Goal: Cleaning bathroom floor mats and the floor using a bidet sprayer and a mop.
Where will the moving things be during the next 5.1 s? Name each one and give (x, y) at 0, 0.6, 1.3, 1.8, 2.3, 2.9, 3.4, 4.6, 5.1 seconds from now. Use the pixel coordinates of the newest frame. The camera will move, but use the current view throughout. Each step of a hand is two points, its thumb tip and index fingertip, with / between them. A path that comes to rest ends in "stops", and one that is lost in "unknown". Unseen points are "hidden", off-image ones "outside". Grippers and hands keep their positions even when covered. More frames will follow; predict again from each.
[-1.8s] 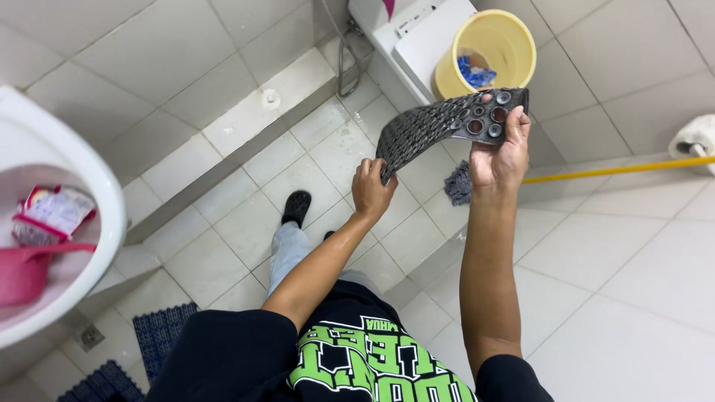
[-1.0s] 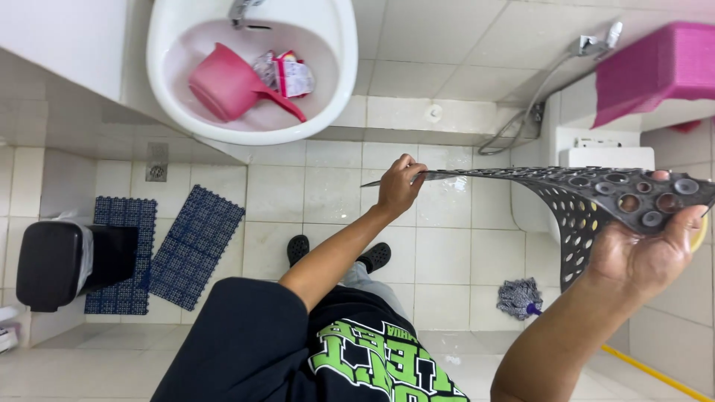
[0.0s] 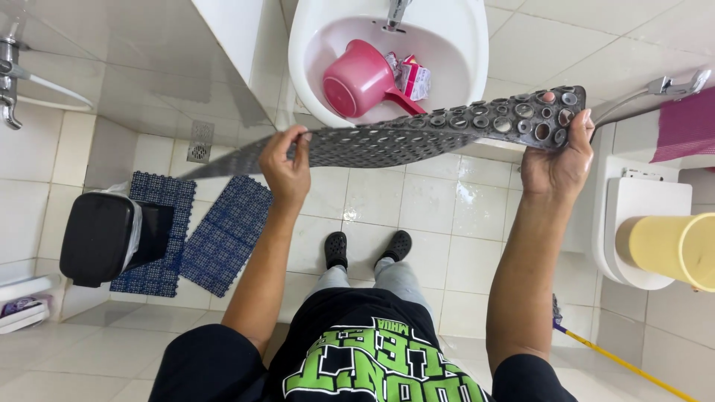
gray perforated bath mat: (397, 142) (385, 104) (387, 36) (387, 34) (387, 34) (387, 34) (387, 34) hidden hidden
black lidded trash bin: (109, 237) (109, 237) (109, 237) (109, 237) (109, 237) (109, 237) (109, 237) (109, 237) (138, 228)
left hand: (306, 134)/(306, 129) (346, 6)/(346, 1) outside (357, 72)/(332, 53) (240, 233)/(223, 237) (159, 312)/(148, 316) (133, 336)/(128, 342) (52, 269)/(65, 292) (106, 257)/(109, 277)
right hand: (591, 111)/(580, 104) (550, 59)/(550, 63) (541, 1)/(526, 5) (484, 57)/(482, 51) (360, 133)/(359, 122) (246, 178)/(245, 165) (222, 147)/(221, 136) (86, 211)/(94, 175) (116, 204)/(130, 189)

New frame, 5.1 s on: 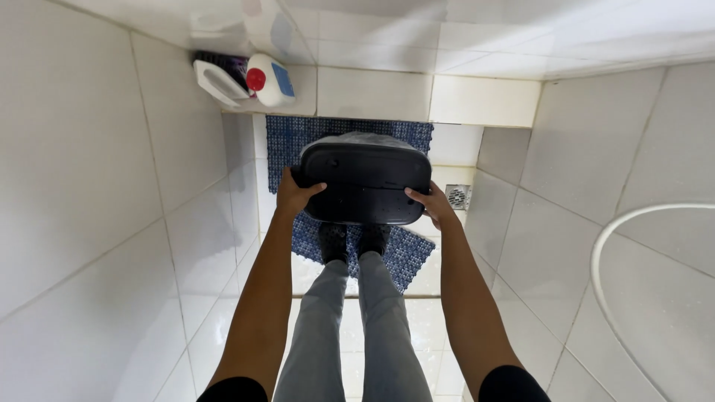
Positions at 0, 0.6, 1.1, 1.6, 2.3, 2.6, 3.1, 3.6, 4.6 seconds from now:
black lidded trash bin: (364, 182) (421, 201) (470, 203) (484, 184) stops
blue plastic grid mat: (341, 140) (341, 140) (341, 140) (341, 140) (341, 140) (341, 140) (341, 140) (353, 163) (361, 207)
blue plastic grid mat: (363, 248) (363, 248) (363, 248) (363, 248) (363, 248) (363, 248) (363, 248) (358, 225) (412, 301)
left hand: (327, 186)/(293, 168) (382, 199)/(356, 161) (477, 184)/(485, 138) (398, 223)/(379, 199) (298, 287)/(280, 275) (310, 272)/(293, 262) (285, 192)/(264, 185) (288, 175)/(280, 175) (334, 247)/(330, 249)
right hand: (406, 191)/(421, 179) (465, 226)/(479, 219) (488, 247)/(483, 249) (477, 281)/(472, 284) (416, 302)/(425, 298) (419, 302)/(429, 298) (407, 268)/(418, 269) (411, 269)/(413, 270) (438, 322)/(445, 324)

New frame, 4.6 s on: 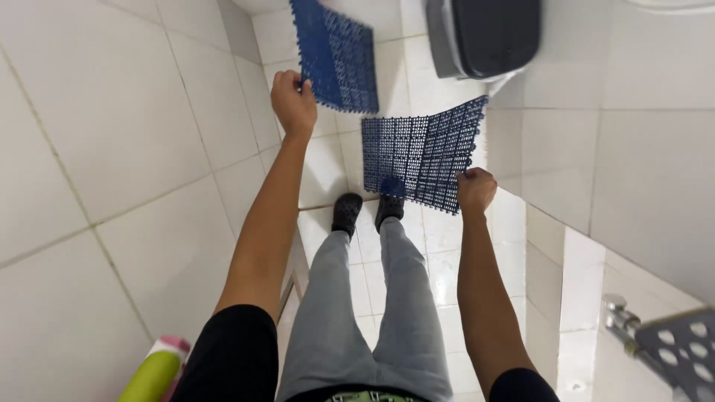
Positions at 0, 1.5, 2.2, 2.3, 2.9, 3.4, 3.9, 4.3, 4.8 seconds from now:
blue plastic grid mat: (337, 58) outside (460, 388) stops
blue plastic grid mat: (422, 156) outside outside outside (467, 396) stops
left hand: (306, 83)/(301, 83) outside (492, 374)/(501, 358) (501, 378)/(508, 362) (508, 367)/(516, 350) outside outside outside outside
right hand: (458, 172)/(467, 173) outside outside outside outside outside outside outside outside

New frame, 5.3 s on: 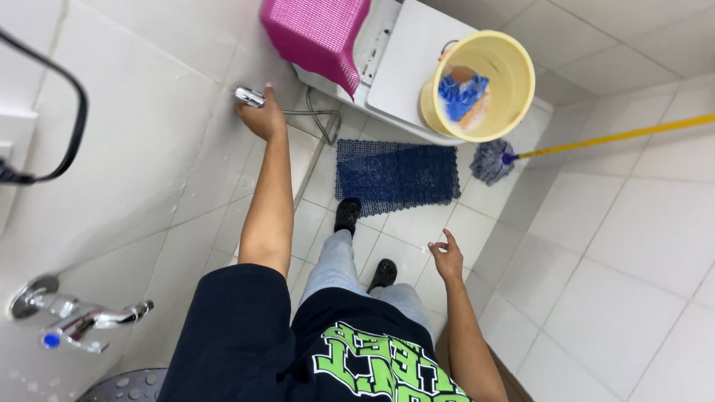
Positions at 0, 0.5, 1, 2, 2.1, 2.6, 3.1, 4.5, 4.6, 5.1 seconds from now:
chrome bidet sprayer: (250, 98) (350, 171) (422, 296) (375, 341) (371, 344) (391, 336) (411, 332) (380, 346) (388, 343) (373, 343)
left hand: (269, 84)/(255, 94) (362, 176)/(350, 176) (428, 280)/(421, 291) (353, 347)/(351, 344) (352, 350)/(350, 345) (344, 355)/(341, 349) (344, 355)/(342, 348) (340, 351)/(339, 345) (339, 351)/(338, 345) (354, 340)/(354, 330)
right hand: (429, 244)/(446, 229) (398, 244)/(418, 218) (417, 309)/(418, 281) (379, 335)/(383, 335) (376, 338)/(381, 337) (393, 328)/(394, 331) (413, 327)/(413, 328) (386, 338)/(380, 339) (395, 335)/(386, 337) (380, 337)/(374, 336)

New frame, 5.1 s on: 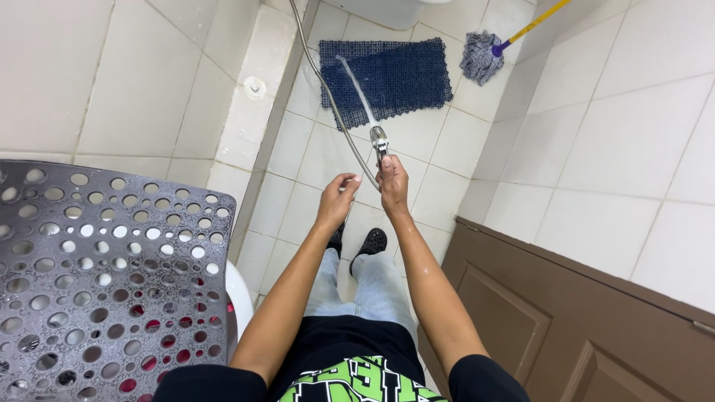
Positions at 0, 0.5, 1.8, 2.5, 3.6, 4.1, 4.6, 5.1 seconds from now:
chrome bidet sprayer: (380, 144) (380, 143) (441, 154) (468, 155) (465, 175) (464, 185) (446, 191) (442, 191)
left hand: (356, 178)/(356, 178) (391, 158)/(390, 157) (449, 171)/(446, 174) (464, 175)/(457, 162) (427, 185)/(421, 174) (412, 194)/(409, 184) (393, 203)/(393, 192) (387, 210)/(387, 199)
right hand: (387, 157)/(379, 168) (392, 159)/(378, 163) (448, 173)/(431, 171) (473, 171)/(455, 177) (468, 189)/(451, 197) (466, 199)/(447, 204) (448, 205)/(431, 208) (445, 206)/(426, 208)

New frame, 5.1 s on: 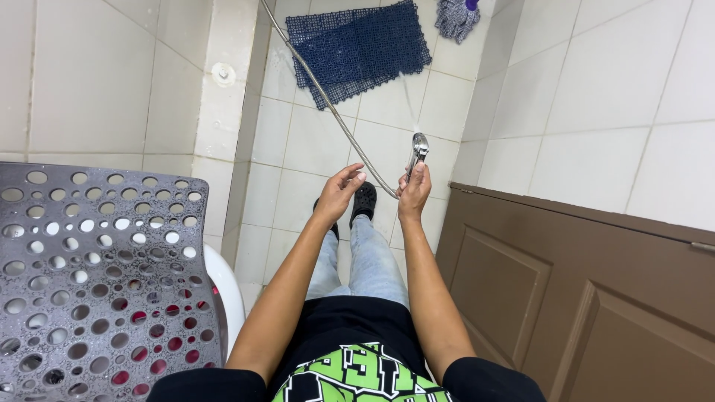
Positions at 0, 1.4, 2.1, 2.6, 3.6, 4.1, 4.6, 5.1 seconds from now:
blue plastic grid mat: (359, 45) (359, 45) (359, 45) (359, 45) (361, 43) (362, 42) (330, 35) (355, 62)
chrome bidet sprayer: (419, 150) (363, 152) (387, 126) (374, 124) (406, 123) (402, 113) (402, 111) (381, 106)
left hand: (364, 176)/(364, 166) (344, 171)/(345, 162) (340, 167)/(341, 159) (349, 156)/(350, 151) (323, 77)/(302, 77) (315, 42)/(310, 43) (383, 38)/(385, 35) (372, 100)/(373, 98)
right hand: (424, 164)/(406, 170) (372, 164)/(358, 175) (397, 140)/(379, 148) (386, 136)/(369, 147) (417, 135)/(394, 137) (415, 124)/(393, 128) (414, 123)/(391, 121) (390, 114)/(378, 121)

